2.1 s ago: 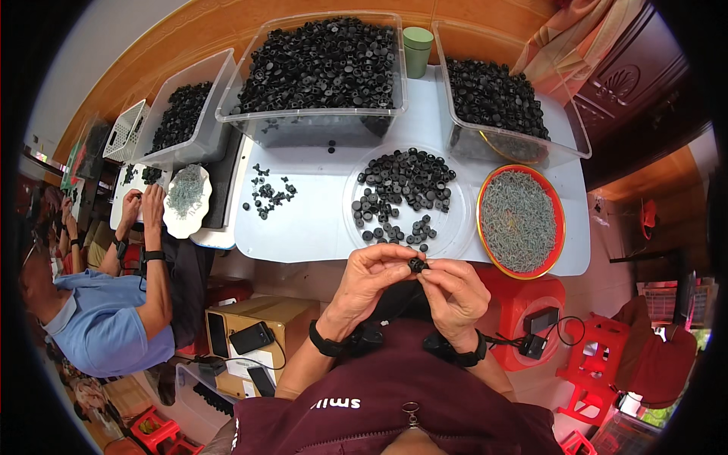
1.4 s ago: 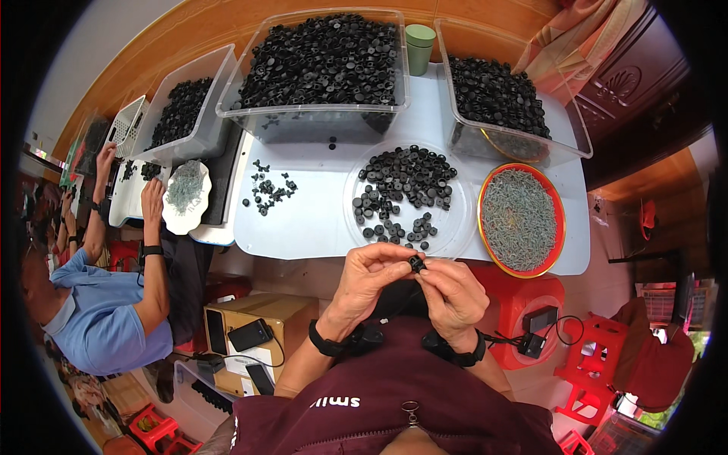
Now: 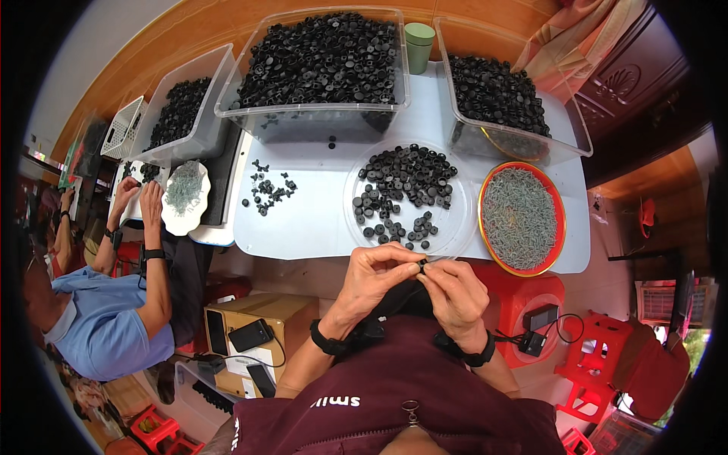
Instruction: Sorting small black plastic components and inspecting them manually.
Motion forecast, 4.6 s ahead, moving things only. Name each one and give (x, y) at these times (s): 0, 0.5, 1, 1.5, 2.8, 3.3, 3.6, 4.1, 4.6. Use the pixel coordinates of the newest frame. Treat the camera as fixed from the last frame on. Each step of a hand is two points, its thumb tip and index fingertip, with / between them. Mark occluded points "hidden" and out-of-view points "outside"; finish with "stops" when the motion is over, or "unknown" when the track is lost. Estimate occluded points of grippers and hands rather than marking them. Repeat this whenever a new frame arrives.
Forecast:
left hand: (415, 266)/(423, 255) (411, 265)/(416, 257) (414, 271)/(420, 261) (414, 279)/(420, 273) (415, 268)/(423, 260) (417, 270)/(423, 262) (415, 268)/(425, 260) (414, 263)/(425, 255) (397, 258)/(402, 237)
right hand: (423, 274)/(430, 267) (419, 272)/(426, 264) (420, 278)/(433, 273) (419, 287)/(431, 281) (425, 272)/(431, 264) (418, 280)/(426, 269) (420, 277)/(428, 265) (421, 268)/(430, 259) (522, 132)/(536, 108)

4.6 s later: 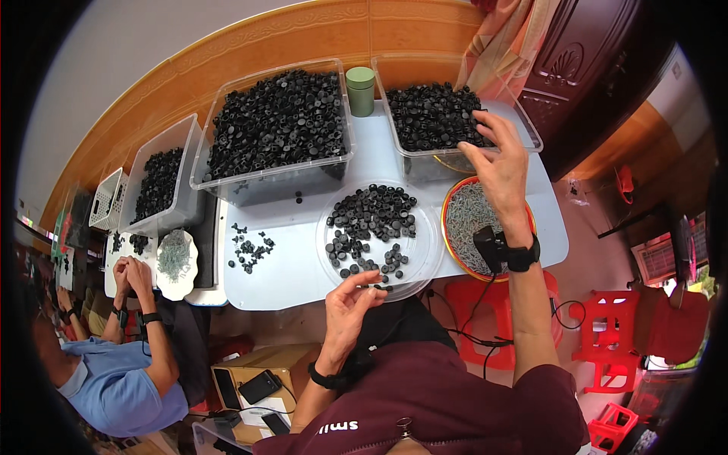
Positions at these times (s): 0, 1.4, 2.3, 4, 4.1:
left hand: (374, 291)/(376, 271) (385, 285)/(391, 271) (370, 288)/(376, 278) (379, 293)/(383, 282) (379, 294)/(384, 282)
right hand: (464, 150)/(473, 124) (398, 285)/(395, 278) (470, 242)/(473, 238) (399, 290)/(399, 282) (399, 290)/(399, 282)

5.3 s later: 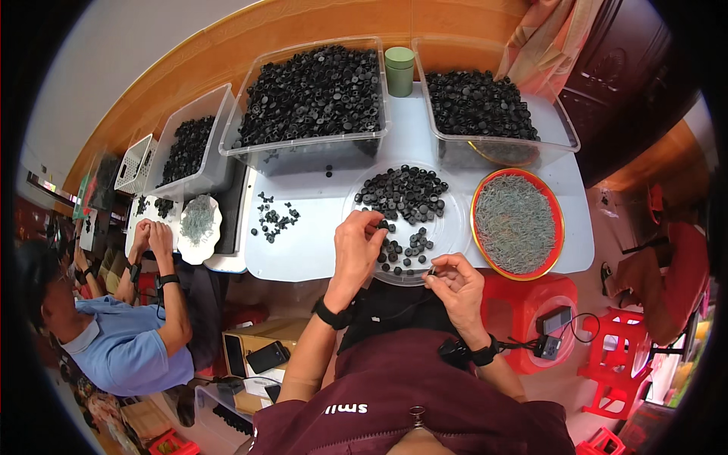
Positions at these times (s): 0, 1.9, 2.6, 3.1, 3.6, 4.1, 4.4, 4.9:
small black plastic part: (431, 271) (414, 279) (409, 278) (414, 280) (412, 284) (412, 285) (415, 285) (400, 283)
round black plastic wheel: (383, 224) (406, 276) (405, 277) hidden hidden hidden hidden hidden
left hand: (385, 230)/(380, 218) (392, 275)/(404, 264) (396, 277)/(406, 265) (401, 283)/(407, 269) (401, 288)/(407, 272) (404, 289)/(410, 275) (407, 290)/(412, 277) (395, 286)/(398, 276)
right hand: (430, 276)/(434, 265) (424, 283)/(424, 269) (417, 283)/(417, 271) (419, 288)/(424, 279) (417, 292)/(421, 288) (419, 295)/(421, 292) (420, 294)/(421, 290) (408, 295)/(411, 285)

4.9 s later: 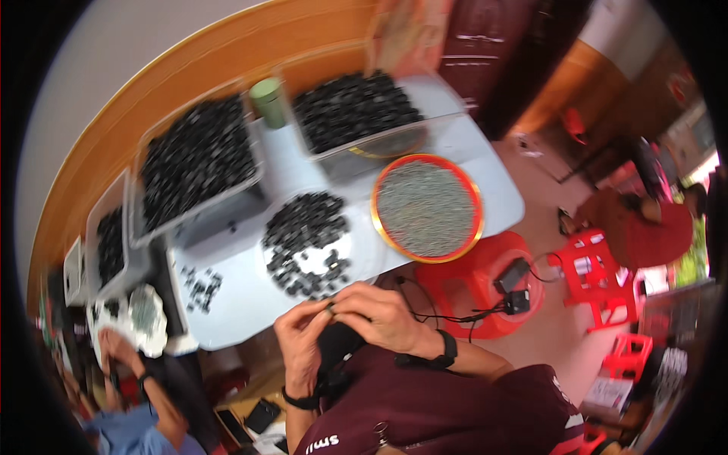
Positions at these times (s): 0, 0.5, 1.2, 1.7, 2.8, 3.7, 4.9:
left hand: (329, 312)/(328, 302) (321, 310)/(318, 298) (334, 307)/(337, 295) (332, 303)/(325, 283) (308, 298)/(307, 287) (314, 292)/(317, 283) (315, 297)/(316, 288)
right hand: (342, 317)/(339, 308) (337, 312)/(343, 303) (343, 308)/(342, 295) (342, 275)/(344, 263) (330, 251)/(322, 248) (429, 222)/(430, 217) (435, 201)/(431, 199)

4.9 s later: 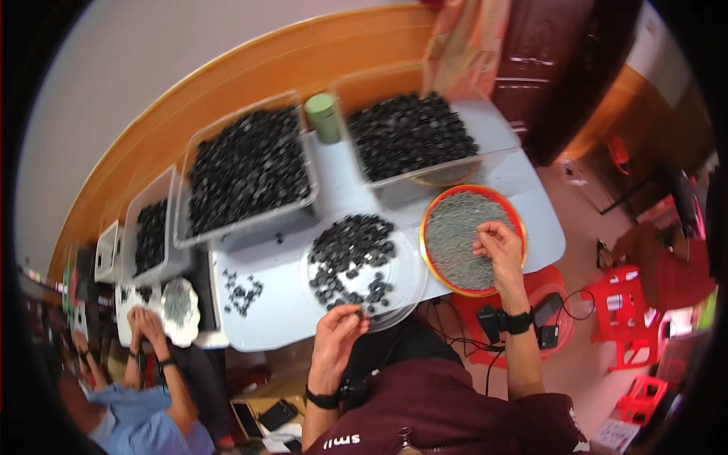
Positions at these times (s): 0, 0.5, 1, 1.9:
small black plastic part: (359, 315) (374, 314) (378, 319) (398, 305)
thin metal pin: (477, 232) (380, 311) hidden hidden
left hand: (354, 315)/(356, 306) (366, 317)/(370, 304) (374, 322)/(375, 312) (347, 297)/(348, 290)
right hand: (481, 233)/(478, 231) (387, 315)/(383, 304) (384, 320)/(383, 313) (398, 310)/(399, 302)

